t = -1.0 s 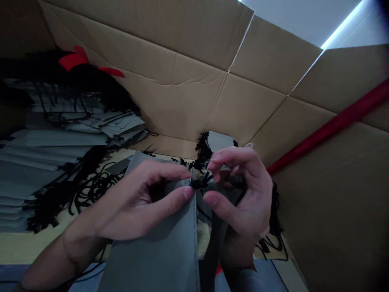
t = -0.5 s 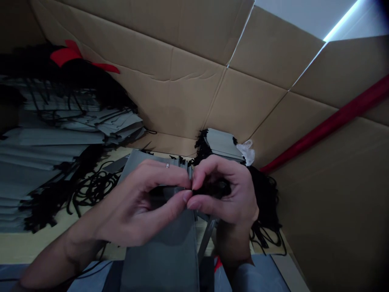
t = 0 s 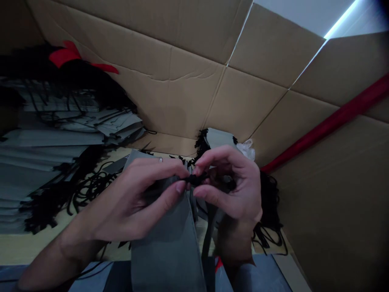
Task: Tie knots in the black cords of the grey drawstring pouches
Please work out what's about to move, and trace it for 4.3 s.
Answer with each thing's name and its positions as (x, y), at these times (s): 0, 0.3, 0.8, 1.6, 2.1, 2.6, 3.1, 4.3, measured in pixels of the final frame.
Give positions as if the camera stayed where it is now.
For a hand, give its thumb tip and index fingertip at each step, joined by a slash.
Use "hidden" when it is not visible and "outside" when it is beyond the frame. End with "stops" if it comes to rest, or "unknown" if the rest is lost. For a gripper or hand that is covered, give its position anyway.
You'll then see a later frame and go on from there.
grey drawstring pouch with black cord: (173, 240) (168, 241) (161, 240) (157, 241) (162, 243) (161, 247) (169, 242) (166, 242)
left hand: (183, 181)/(185, 191) (180, 179)/(190, 178) (180, 179)/(184, 187) (180, 179)/(179, 194) (179, 179)/(184, 190) (181, 192)/(172, 214) (180, 178)/(172, 195) (182, 182)/(182, 193)
right hand: (181, 201)/(196, 168) (183, 185)/(198, 175) (183, 181)/(196, 173) (182, 179)/(194, 174) (173, 197)/(187, 178) (180, 214)/(192, 188) (182, 197)/(196, 162) (176, 174)/(191, 179)

